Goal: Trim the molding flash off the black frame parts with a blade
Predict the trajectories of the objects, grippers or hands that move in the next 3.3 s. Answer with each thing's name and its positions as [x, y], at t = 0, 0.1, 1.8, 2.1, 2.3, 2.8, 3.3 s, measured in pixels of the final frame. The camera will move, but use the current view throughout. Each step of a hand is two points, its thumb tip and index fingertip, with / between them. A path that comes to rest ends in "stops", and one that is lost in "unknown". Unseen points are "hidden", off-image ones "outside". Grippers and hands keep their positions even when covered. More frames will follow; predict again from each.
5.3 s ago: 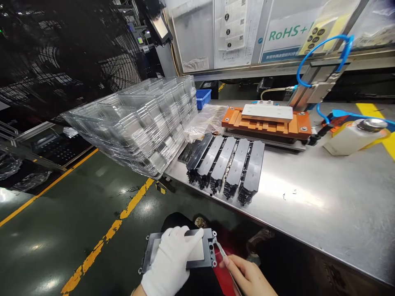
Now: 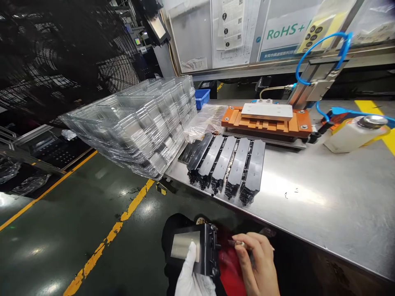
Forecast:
black plastic frame part with metal plate: hidden [190, 248] [164, 252] [165, 246] [168, 244] [174, 239] [181, 234]
slim metal trimming knife: [238, 243] [233, 259] hidden [231, 241] [251, 245] [254, 241] [258, 241]
right hand: [237, 251]/[229, 243] [235, 257]/[224, 256] unknown

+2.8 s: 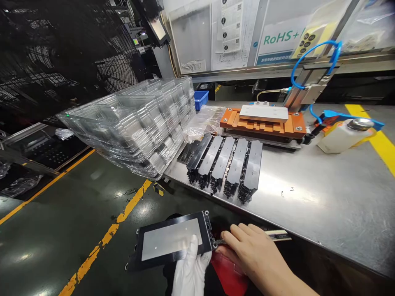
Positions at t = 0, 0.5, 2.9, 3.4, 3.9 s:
black plastic frame part with metal plate: [174, 238] [181, 233] hidden [301, 174] [255, 158]
slim metal trimming knife: [253, 238] [257, 239] hidden [362, 202] outside
right hand: [221, 245]/[229, 245] [222, 257]/[236, 254] unknown

